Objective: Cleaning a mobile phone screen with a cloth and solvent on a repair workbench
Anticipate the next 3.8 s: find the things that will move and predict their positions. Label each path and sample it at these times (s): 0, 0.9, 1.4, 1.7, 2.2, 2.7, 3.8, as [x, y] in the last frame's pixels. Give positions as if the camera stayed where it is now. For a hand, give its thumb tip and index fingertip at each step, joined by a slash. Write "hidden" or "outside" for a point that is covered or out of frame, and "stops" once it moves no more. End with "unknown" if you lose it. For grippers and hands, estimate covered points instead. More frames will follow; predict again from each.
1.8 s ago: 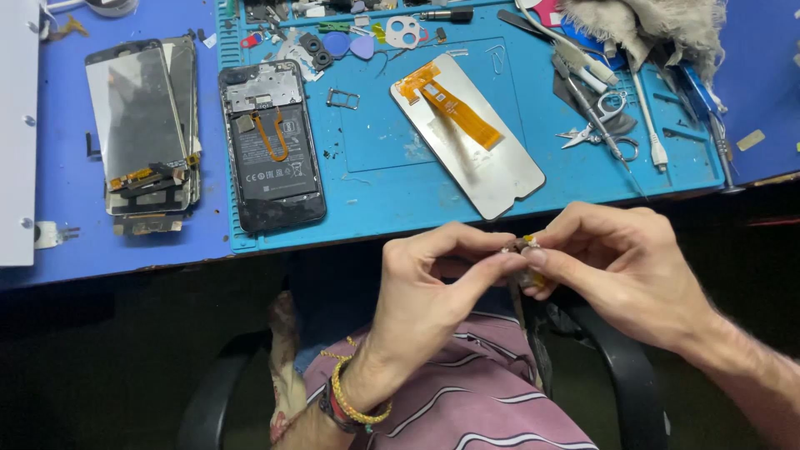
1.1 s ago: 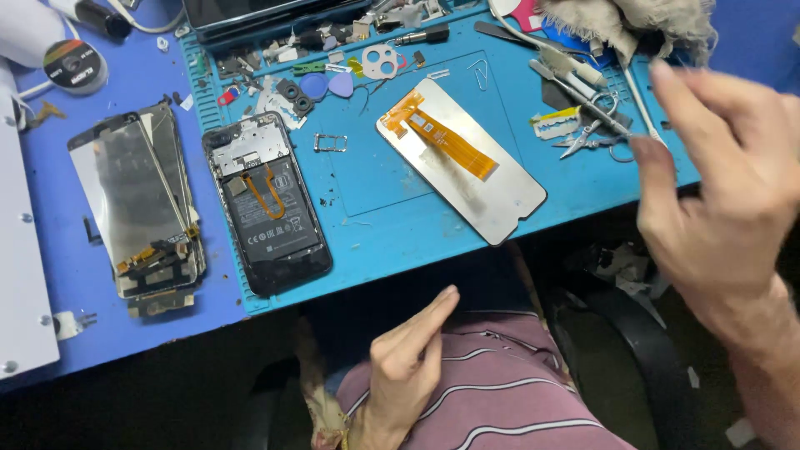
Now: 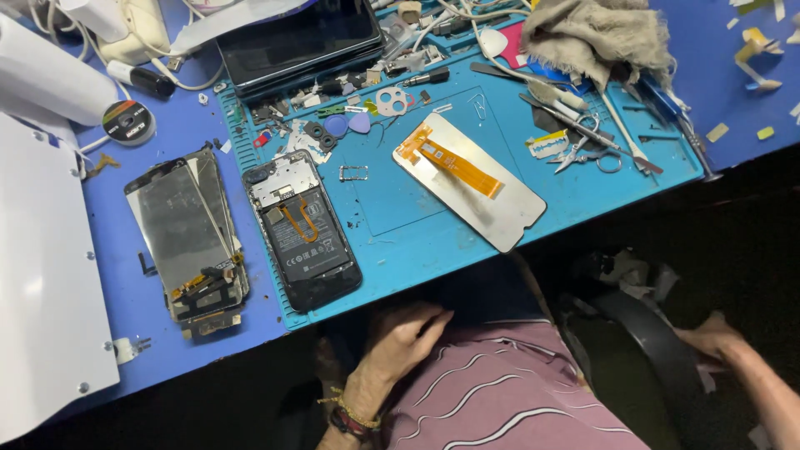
phone screen with orange flex cable: [469, 181] [461, 175] [501, 186] [453, 174] [470, 197] [469, 207] [435, 219]
left hand: [448, 318]/[445, 313] [447, 329]/[442, 313] [526, 286]/[490, 213] [414, 231]/[381, 165] [429, 249]/[400, 211] [485, 322]/[492, 313] [464, 322]/[476, 295]
right hand: [661, 328]/[714, 314] [475, 220]/[490, 133] [523, 236]/[500, 161] [510, 236]/[534, 108] [526, 181]/[525, 118] [413, 206]/[395, 197] unknown

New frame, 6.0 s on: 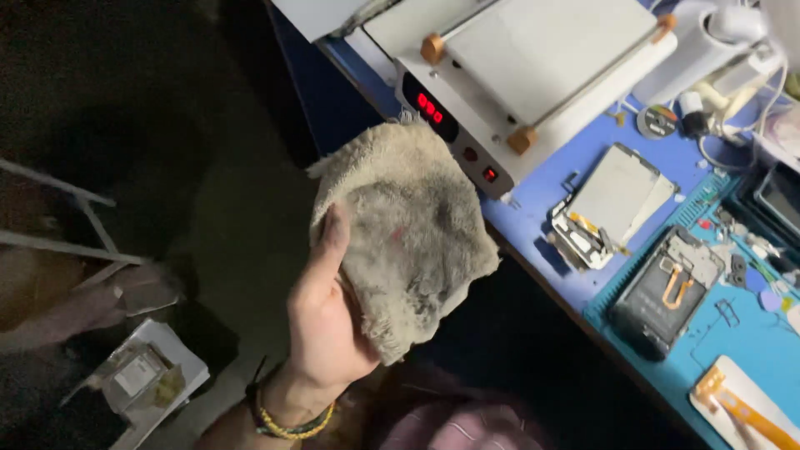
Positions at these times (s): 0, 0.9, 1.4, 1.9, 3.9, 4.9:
frayed grey cloth: [402, 238] outside outside [533, 435] [638, 383] outside
clear plastic spray bottle: hidden outside outside outside [756, 178] hidden
left hand: [346, 220]/[378, 183] [497, 431]/[473, 403] outside [533, 404]/[545, 389] [629, 355]/[623, 373] outside

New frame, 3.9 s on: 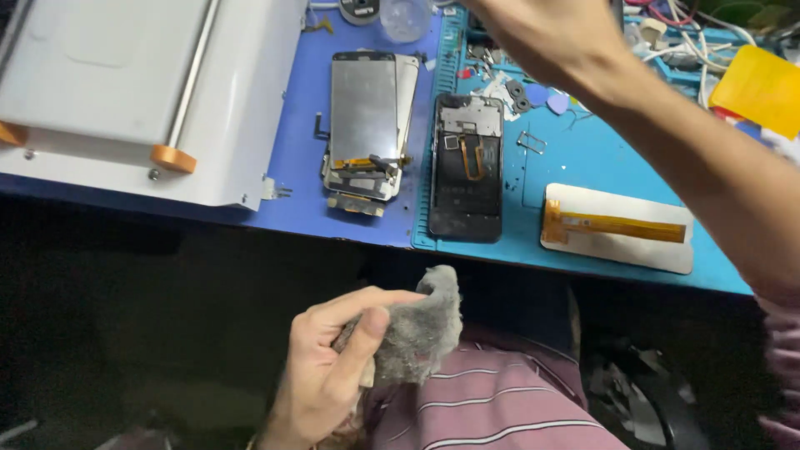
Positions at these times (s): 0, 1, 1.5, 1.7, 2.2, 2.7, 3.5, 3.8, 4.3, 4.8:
phone screen with orange flex cable: [618, 229] [618, 229] [631, 211] [626, 216] stops
frayed grey cloth: [410, 331] [786, 311] [798, 294] [779, 271] [693, 243] [685, 227] [667, 227] [669, 231] [669, 231] [661, 228]
left hand: [385, 312]/[426, 305] [705, 295]/[699, 262] [607, 194]/[638, 178] [574, 225]/[618, 208] [654, 247]/[639, 183] [641, 255]/[637, 179] [642, 254]/[637, 179] [643, 257]/[636, 181] [643, 257]/[638, 182] [635, 254]/[639, 166]
right hand: outside/[496, 13] outside [776, 288]/[757, 273] [750, 267]/[740, 247] [705, 263]/[672, 239] [692, 234]/[661, 222] [678, 233]/[647, 226] [684, 243]/[649, 228] [676, 244]/[650, 229] [682, 233]/[642, 229]

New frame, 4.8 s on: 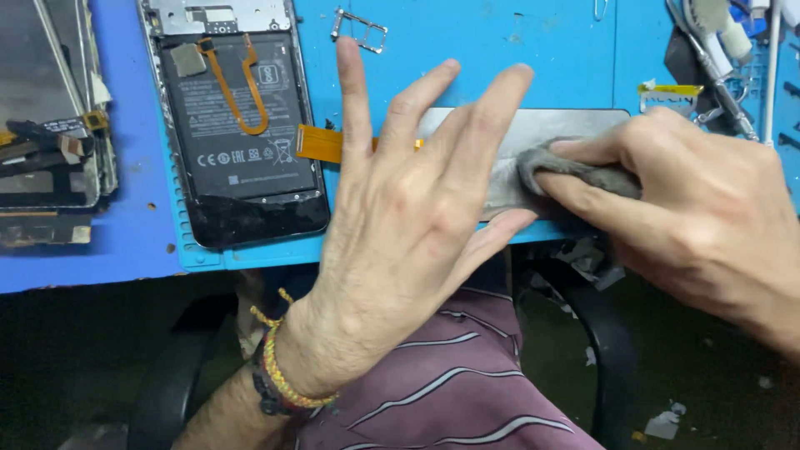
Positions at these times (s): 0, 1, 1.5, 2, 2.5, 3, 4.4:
phone screen with orange flex cable: [515, 162] [501, 167] [496, 170] [501, 173] [501, 171] [508, 166] [508, 163]
frayed grey cloth: [572, 169] [550, 168] [556, 169] [561, 171] [565, 174] [558, 176] [536, 144]
left hand: [534, 217]/[521, 70] [491, 206]/[499, 83] [501, 225]/[486, 77] [493, 216]/[497, 66] [504, 221]/[486, 67] [508, 231]/[489, 64] [505, 231]/[478, 47]
right hand: [603, 173]/[543, 174] [583, 166]/[524, 176] [586, 167]/[524, 166] [603, 176]/[534, 175] [592, 193]/[539, 170] [575, 206]/[533, 183] [536, 152]/[505, 150]

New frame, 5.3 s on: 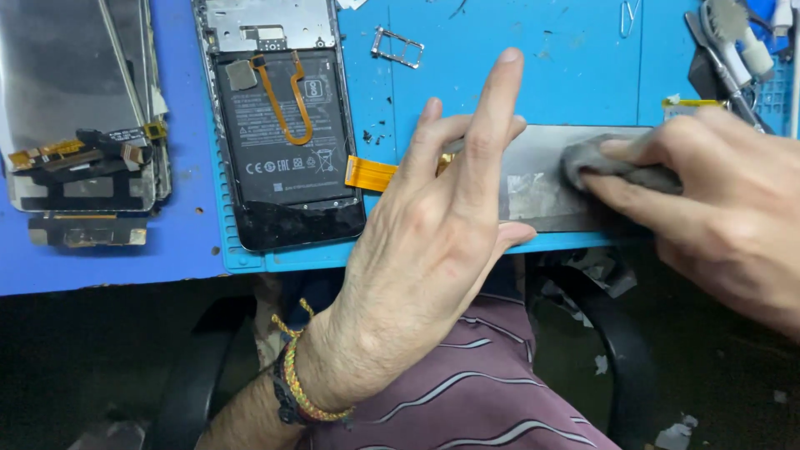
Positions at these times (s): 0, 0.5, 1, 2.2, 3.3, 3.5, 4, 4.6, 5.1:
phone screen with orange flex cable: [544, 177] [549, 177] [550, 177] [547, 190] [543, 186] [545, 188] [547, 186] [555, 189] [564, 187]
frayed grey cloth: [615, 165] [623, 168] [625, 168] [562, 199] [601, 225] [591, 219] [602, 219] [604, 213] [612, 218]
left hand: [536, 239]/[507, 75] [540, 241]/[515, 68] [537, 244]/[518, 72] [532, 241]/[512, 87] [533, 250]/[526, 98] [535, 249]/[530, 100] [533, 245]/[529, 101] [536, 249]/[534, 100] [538, 250]/[538, 96]
right hand: [672, 194]/[588, 160] [663, 168]/[595, 163] [670, 193]/[600, 169] [580, 218]/[533, 203] [662, 242]/[570, 226] [644, 236]/[566, 223] [663, 246]/[573, 220] [632, 239]/[574, 216] [638, 231]/[586, 221]

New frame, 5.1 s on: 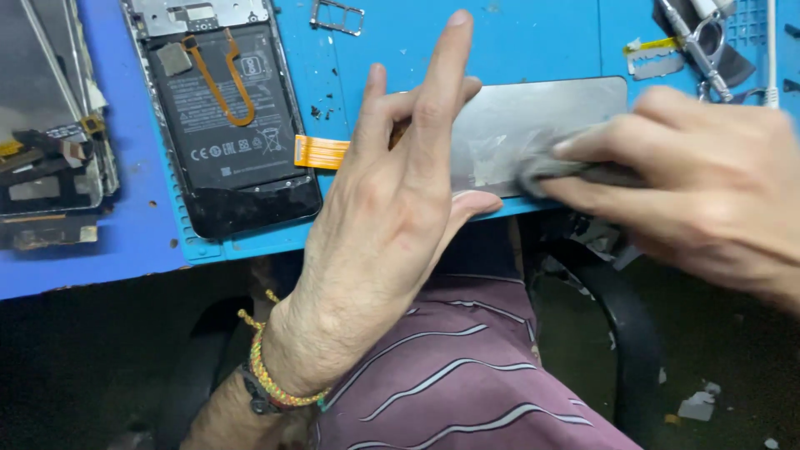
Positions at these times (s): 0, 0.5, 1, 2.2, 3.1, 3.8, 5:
frayed grey cloth: [572, 172] [591, 154] [589, 171] [578, 174] [632, 173] [603, 169] [626, 146]
right hand: [600, 183]/[546, 178] [601, 192]/[565, 164] [618, 192]/[560, 177] [574, 184]/[543, 179] [621, 192]/[592, 171] [650, 188]/[574, 162] [599, 156]/[590, 154]

